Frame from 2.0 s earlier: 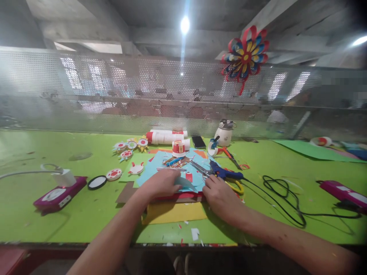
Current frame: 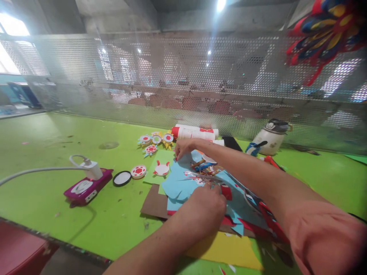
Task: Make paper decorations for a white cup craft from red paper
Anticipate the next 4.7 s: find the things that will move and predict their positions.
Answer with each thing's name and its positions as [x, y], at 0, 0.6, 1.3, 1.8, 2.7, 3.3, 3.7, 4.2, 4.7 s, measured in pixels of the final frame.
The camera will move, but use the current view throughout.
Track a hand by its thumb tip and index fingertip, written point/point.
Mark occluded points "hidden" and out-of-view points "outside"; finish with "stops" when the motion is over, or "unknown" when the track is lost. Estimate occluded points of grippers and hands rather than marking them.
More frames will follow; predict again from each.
red paper sheet: hidden [175, 145] [251, 139] [300, 187] [232, 187] [251, 204] [260, 199] [242, 173] [254, 191]
light blue paper sheet: [201, 197] [204, 193] [221, 205] outside stops
left hand: [219, 209]/[218, 210] [219, 212]/[217, 210] [237, 215]/[227, 203] [219, 162]/[226, 163] [211, 157]/[238, 171] [225, 170]/[230, 172] [231, 178]/[239, 182] [220, 173]/[224, 171] [226, 180]/[227, 179]
right hand: [176, 159]/[178, 158] [168, 132]/[167, 133] [262, 107]/[255, 113] [322, 135]/[285, 138] [238, 212]/[230, 208] [308, 182]/[295, 185] [318, 184]/[305, 186] outside/[359, 229] [357, 249]/[337, 245]

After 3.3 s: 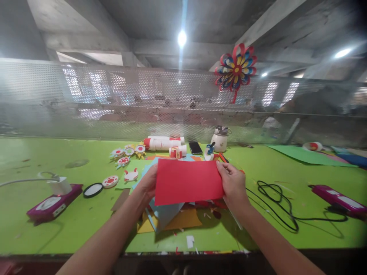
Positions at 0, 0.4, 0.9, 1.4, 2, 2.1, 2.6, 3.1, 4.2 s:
red paper sheet: [189, 182] [196, 178] [187, 165] [195, 175] [185, 186] [187, 200] [187, 208] [183, 167] [169, 197]
left hand: [171, 163]/[175, 164] [175, 167]/[182, 170] [172, 167]/[176, 166] [177, 171]/[180, 171] [178, 175]/[179, 175] [179, 180]/[181, 181] [184, 186]/[186, 188] [172, 165]/[169, 167] [155, 199]/[160, 186]
right hand: [216, 162]/[215, 165] [223, 162]/[222, 166] [243, 181]/[242, 183] [238, 192]/[236, 196] [234, 158]/[235, 163] [227, 160]/[227, 165] [182, 175]/[184, 179] [180, 185]/[169, 171] [198, 206]/[185, 202]

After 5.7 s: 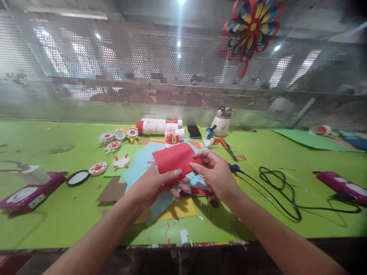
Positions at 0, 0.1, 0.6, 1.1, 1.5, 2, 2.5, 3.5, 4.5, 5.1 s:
red paper sheet: [176, 160] [177, 160] [178, 160] [179, 160] [179, 161] [179, 160] [179, 161] [178, 162] [178, 165] [166, 161]
left hand: [184, 172]/[188, 168] [185, 173]/[188, 168] [186, 175]/[187, 169] [186, 174]/[188, 169] [186, 177]/[188, 176] [186, 175]/[187, 177] [185, 174]/[186, 178] [186, 173]/[190, 178] [185, 172]/[190, 171] [154, 151]/[163, 145]
right hand: [190, 164]/[195, 159] [191, 164]/[195, 151] [190, 165]/[191, 169] [190, 165]/[190, 169] [191, 164]/[192, 168] [192, 165]/[192, 168] [193, 165]/[192, 168] [187, 171]/[188, 172] [187, 170]/[187, 174] [186, 180]/[186, 185]

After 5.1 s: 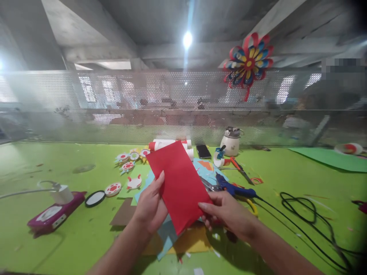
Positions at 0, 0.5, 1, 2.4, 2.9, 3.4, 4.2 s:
red paper sheet: [179, 183] [176, 181] [171, 180] [184, 192] [179, 189] stops
left hand: [167, 173]/[175, 167] [161, 172]/[169, 163] [155, 170]/[163, 161] [185, 189]/[187, 187] [181, 188]/[180, 186] stops
right hand: [199, 205]/[199, 211] [201, 205]/[199, 201] [202, 205]/[199, 187] stops

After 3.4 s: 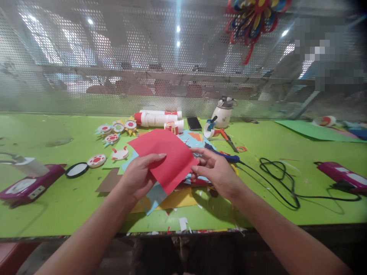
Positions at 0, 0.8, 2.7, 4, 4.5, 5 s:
red paper sheet: [165, 157] [166, 157] [9, 175] [53, 164] [56, 165] [50, 169]
left hand: [166, 156]/[167, 154] [167, 155]/[167, 153] [77, 194]/[85, 181] [104, 182]/[111, 172] [103, 183]/[112, 174] [99, 186]/[109, 174]
right hand: [191, 167]/[189, 152] [189, 169]/[188, 152] [119, 163]/[113, 142] [130, 165]/[110, 142] [131, 164]/[111, 137] [130, 165]/[110, 138]

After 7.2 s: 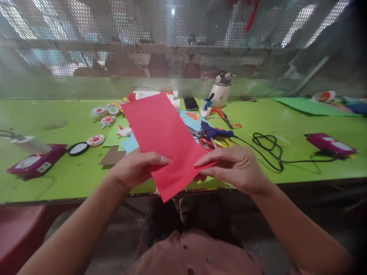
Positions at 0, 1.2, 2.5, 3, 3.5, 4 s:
red paper sheet: [165, 143] [192, 174] [195, 181] [188, 185] [190, 184] [194, 180]
left hand: [167, 159]/[167, 152] [191, 225]/[194, 225] [192, 211]/[170, 187] [196, 215]/[199, 212] [196, 215]/[199, 217] [205, 215]/[205, 217]
right hand: [203, 174]/[198, 167] [211, 220]/[210, 218] [209, 209]/[213, 207] [206, 211]/[211, 197] [210, 214]/[212, 185] [209, 212]/[212, 186]

